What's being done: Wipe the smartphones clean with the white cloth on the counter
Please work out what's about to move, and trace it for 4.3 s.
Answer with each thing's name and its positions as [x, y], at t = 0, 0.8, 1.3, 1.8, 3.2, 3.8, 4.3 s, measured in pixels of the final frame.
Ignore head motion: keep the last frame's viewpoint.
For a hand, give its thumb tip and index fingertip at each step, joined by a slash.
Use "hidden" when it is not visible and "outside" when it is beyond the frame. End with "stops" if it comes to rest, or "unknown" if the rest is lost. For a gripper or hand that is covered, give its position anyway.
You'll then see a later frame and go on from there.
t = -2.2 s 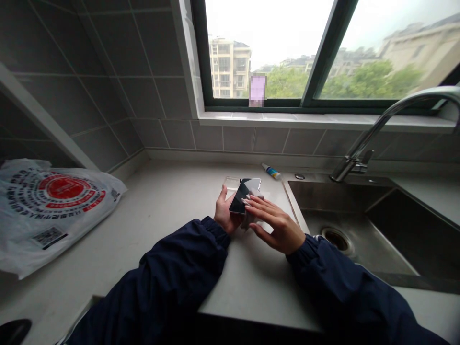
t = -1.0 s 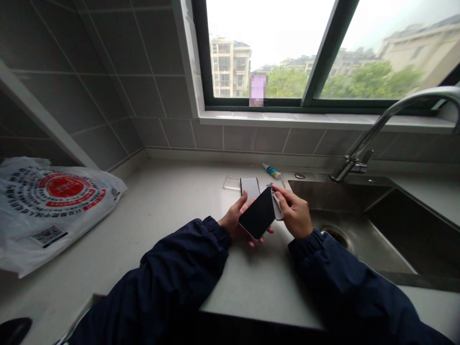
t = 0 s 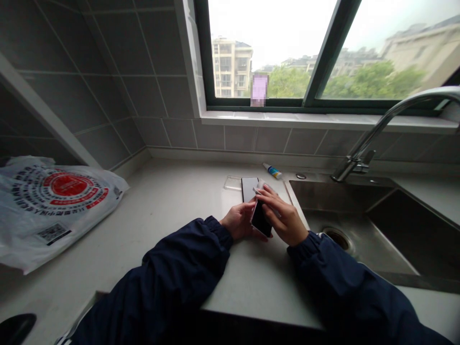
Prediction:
lilac smartphone: [262, 217] [251, 188] [250, 190] [245, 191] [255, 204] [260, 207] [260, 209]
white cloth: [259, 190] [269, 215] [267, 217] [267, 223] [259, 194] [270, 188] [268, 190]
left hand: [256, 202]/[270, 204] [246, 189]/[250, 190] [244, 188]/[248, 187] [237, 184]/[251, 186] [250, 192]/[265, 193] [256, 199]/[270, 208] [255, 197]/[270, 205]
right hand: [265, 208]/[254, 197] [267, 200]/[267, 191] [268, 198]/[265, 192] [262, 202]/[259, 197] [253, 220]/[253, 191] [261, 209]/[270, 180] [259, 210]/[266, 181]

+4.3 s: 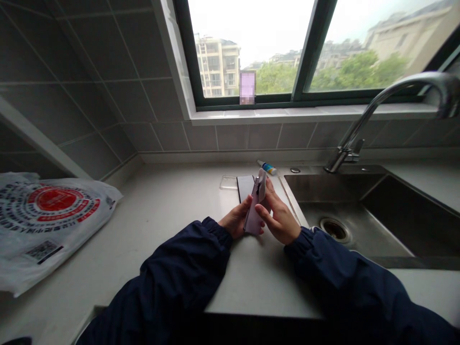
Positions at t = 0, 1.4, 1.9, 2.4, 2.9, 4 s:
left hand: [251, 195]/[266, 201] [251, 196]/[266, 196] [251, 197]/[266, 196] [249, 195]/[266, 196] [251, 197]/[268, 202] [254, 200]/[270, 211]

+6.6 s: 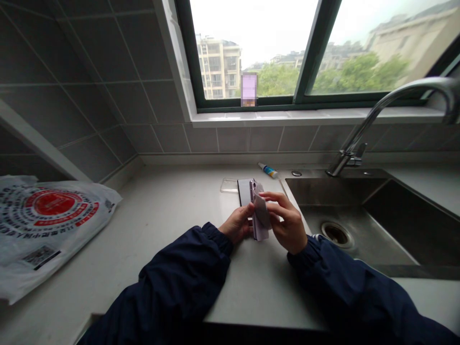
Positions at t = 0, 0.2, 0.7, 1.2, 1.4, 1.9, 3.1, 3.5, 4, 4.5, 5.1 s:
lilac smartphone: [258, 211] [258, 211] [258, 210] [250, 202] [249, 202] [259, 214] [257, 213] [248, 202] [238, 193] [251, 205] [264, 226]
white cloth: [262, 210] [263, 210] [260, 216] [257, 214] [257, 216] [263, 209] [259, 208] [257, 212] [251, 215] [255, 214] [269, 212]
left hand: [252, 204]/[265, 205] [253, 204]/[267, 209] [253, 204]/[264, 208] [244, 195]/[262, 195] [243, 195]/[261, 194] [258, 210]/[266, 211] [251, 206]/[265, 206] [247, 201]/[259, 200] [234, 190]/[247, 192] [252, 205]/[261, 205] [262, 222]/[273, 223]
right hand: [267, 210]/[256, 208] [264, 210]/[258, 207] [261, 212]/[256, 202] [255, 222]/[250, 196] [256, 222]/[249, 200] [263, 210]/[257, 192] [257, 226]/[251, 193] [254, 231]/[246, 199] [254, 229]/[246, 201] [259, 233]/[251, 195] [271, 212]/[262, 188]

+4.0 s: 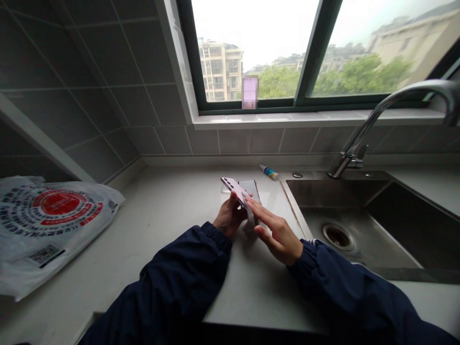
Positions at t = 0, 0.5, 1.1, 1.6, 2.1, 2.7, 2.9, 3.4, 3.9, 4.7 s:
lilac smartphone: [238, 195] [251, 206] [263, 227] [263, 231] [262, 228] [262, 231] [262, 231] [261, 227] [263, 230] [262, 225]
white cloth: [251, 216] [255, 215] [268, 213] [268, 208] [270, 213] [265, 208] [269, 212] stops
left hand: [234, 191]/[247, 193] [251, 207]/[261, 206] [262, 223]/[273, 224] [264, 224]/[273, 228] [261, 223]/[271, 225] [263, 226]/[272, 225] [263, 227]/[273, 223] [260, 222]/[271, 221] [262, 227]/[273, 222] [260, 223]/[272, 220]
right hand: [254, 230]/[246, 202] [258, 233]/[251, 196] [270, 213]/[262, 190] [267, 212]/[261, 197] [274, 204]/[262, 193] [269, 215]/[258, 197] [272, 209]/[261, 193] [270, 211]/[264, 186] [275, 213]/[265, 187] [268, 205]/[263, 191]

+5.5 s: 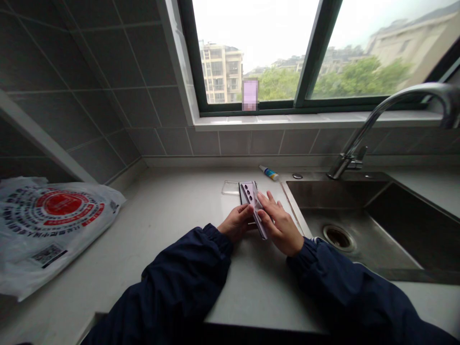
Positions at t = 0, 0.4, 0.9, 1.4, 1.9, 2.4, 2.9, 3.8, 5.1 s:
lilac smartphone: [255, 210] [253, 207] [261, 219] [256, 213] [251, 205] [250, 204] [240, 197] [248, 204] [255, 214]
white cloth: [261, 204] [258, 201] [259, 203] [261, 206] [258, 204] [258, 206] [263, 217] [267, 221] [254, 205]
left hand: [253, 207]/[262, 207] [253, 208]/[254, 196] [261, 222]/[259, 200] [256, 213]/[253, 192] [250, 205]/[244, 187] [247, 199]/[246, 191] [238, 192]/[241, 190] [254, 206]/[245, 191] [256, 213]/[256, 195]
right hand: [257, 213]/[254, 195] [260, 210]/[254, 200] [260, 210]/[255, 200] [261, 208]/[254, 201] [262, 207]/[256, 204] [260, 208]/[255, 205] [264, 207]/[258, 207] [256, 215]/[249, 204] [258, 233]/[251, 196]

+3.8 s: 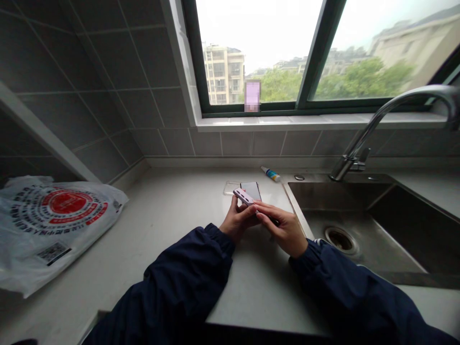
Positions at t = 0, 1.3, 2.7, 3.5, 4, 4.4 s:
lilac smartphone: [250, 204] [257, 215] hidden [258, 215] [264, 229] [264, 229]
white cloth: [269, 221] [256, 205] [256, 203] [263, 222] [268, 235] [272, 244]
left hand: [256, 207]/[247, 192] [258, 214]/[258, 196] unknown
right hand: [258, 215]/[251, 205] [260, 233]/[253, 197] [258, 233]/[251, 200] [260, 231]/[253, 198] [262, 227]/[259, 192] [266, 224]/[261, 192]

